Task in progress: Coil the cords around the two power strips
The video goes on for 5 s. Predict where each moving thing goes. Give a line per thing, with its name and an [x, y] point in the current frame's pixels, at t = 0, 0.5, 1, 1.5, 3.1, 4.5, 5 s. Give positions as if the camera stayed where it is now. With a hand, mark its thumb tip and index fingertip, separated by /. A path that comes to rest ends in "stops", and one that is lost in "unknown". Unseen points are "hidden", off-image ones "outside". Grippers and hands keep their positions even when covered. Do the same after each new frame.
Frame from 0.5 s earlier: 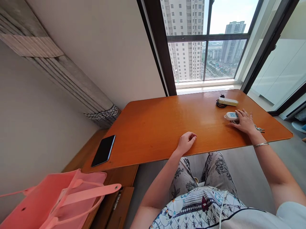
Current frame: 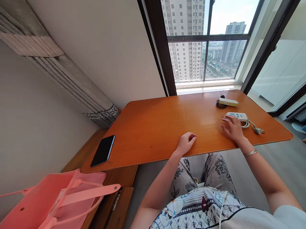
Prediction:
right hand: [222, 124]/[221, 119] [207, 135]/[207, 129] stops

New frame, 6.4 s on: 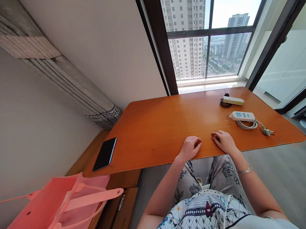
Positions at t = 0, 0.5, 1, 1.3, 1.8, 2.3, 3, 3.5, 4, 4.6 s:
white power strip with white cord: [243, 116] [243, 116] [240, 115] [240, 115] [223, 112] [231, 115] [260, 120] [263, 122] [264, 124] [264, 124]
left hand: [200, 144]/[202, 143] [200, 144]/[201, 143] [200, 143]/[201, 143] [200, 143]/[201, 143] [201, 145]/[200, 133] [201, 143]/[199, 143] [159, 126]/[163, 132] [147, 124]/[149, 127] unknown
right hand: [212, 137]/[211, 135] [228, 125]/[228, 118] [241, 121]/[242, 110] [240, 123]/[243, 116] [216, 121]/[223, 115] [224, 116]/[226, 119] [253, 118]/[250, 123] [256, 119]/[253, 124] stops

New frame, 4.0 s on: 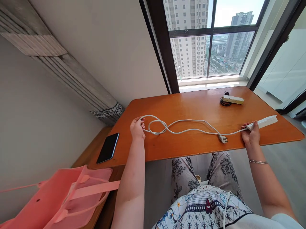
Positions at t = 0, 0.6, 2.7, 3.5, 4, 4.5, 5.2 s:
white power strip with white cord: [263, 123] [263, 123] [268, 113] [268, 114] [266, 114] [264, 115] [264, 115]
right hand: [256, 119]/[253, 123] [254, 119]/[252, 123] [256, 116]/[271, 116] [258, 117]/[271, 116] [258, 116]/[271, 115] [229, 109]/[230, 105] [221, 108]/[222, 109]

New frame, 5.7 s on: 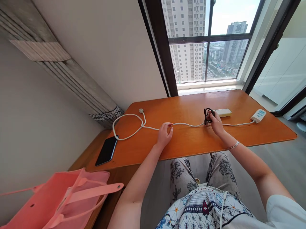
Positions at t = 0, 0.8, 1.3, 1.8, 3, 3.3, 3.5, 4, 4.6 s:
yellowish power strip with black cord: [222, 113] [217, 115] [215, 115] [215, 116] [270, 122] [273, 125] [275, 125] [273, 123] [273, 122]
left hand: [172, 128]/[172, 125] [200, 133]/[200, 127] [204, 128]/[205, 121] [209, 131]/[210, 126] [114, 126]/[108, 125] [125, 127]/[121, 124] [131, 127]/[131, 125] [145, 128]/[147, 126] [168, 128]/[166, 121]
right hand: [209, 113]/[207, 112] [211, 120]/[210, 110] [209, 118]/[210, 110] [208, 118]/[210, 108] [263, 120]/[266, 116] [269, 128]/[264, 122] [272, 128]/[264, 123] [276, 127]/[265, 122] [216, 134]/[214, 122]

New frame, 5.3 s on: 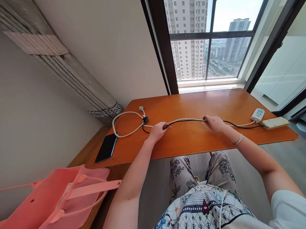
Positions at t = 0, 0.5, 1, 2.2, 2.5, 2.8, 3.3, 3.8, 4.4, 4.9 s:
white power strip with white cord: [258, 115] [253, 114] [222, 120] [189, 124] [187, 133] [184, 135] [181, 140] [175, 133] [176, 129] [192, 128]
yellowish power strip with black cord: [275, 123] [266, 126] [231, 128] [197, 140] [180, 152] [175, 154] [169, 158] [166, 153] [175, 147] [194, 149]
left hand: [170, 126]/[167, 129] [166, 121]/[164, 123] [192, 120]/[190, 116] [190, 117]/[190, 122] [190, 120]/[190, 127] [183, 121]/[180, 129] [181, 125]/[177, 133] [166, 116]/[165, 124] [169, 111]/[168, 120] [185, 117]/[195, 121]
right hand: [205, 121]/[203, 120] [213, 86]/[212, 91] [216, 37]/[205, 48] [270, 21]/[243, 27] [256, 52]/[230, 59] [232, 85]/[225, 82] [222, 99]/[221, 92] [233, 111]/[236, 112] [229, 126]/[222, 122] [198, 118]/[191, 109]

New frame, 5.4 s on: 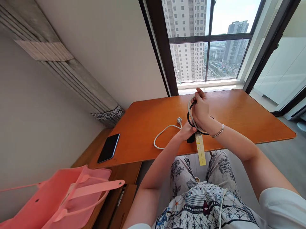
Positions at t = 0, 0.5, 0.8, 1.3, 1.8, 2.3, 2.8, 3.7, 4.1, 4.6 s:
yellowish power strip with black cord: [200, 149] [192, 154] [195, 152] [191, 149] [192, 150] [194, 147] [194, 149] [193, 151] [194, 149] [196, 147]
left hand: [197, 129]/[201, 126] [196, 129]/[194, 129] [196, 125]/[195, 125] [193, 123]/[192, 123] [194, 123]/[191, 124] [193, 120]/[187, 111] [193, 121]/[197, 108] [193, 121]/[190, 112] [192, 118]/[185, 110] [193, 119]/[185, 112]
right hand: [194, 91]/[196, 85] [199, 104]/[197, 102] [204, 111]/[193, 114] [198, 120]/[197, 116] [199, 119]/[200, 115] [199, 119]/[200, 116] [198, 120]/[198, 115] [199, 118]/[204, 116] [201, 119]/[197, 116] [197, 119]/[198, 116]

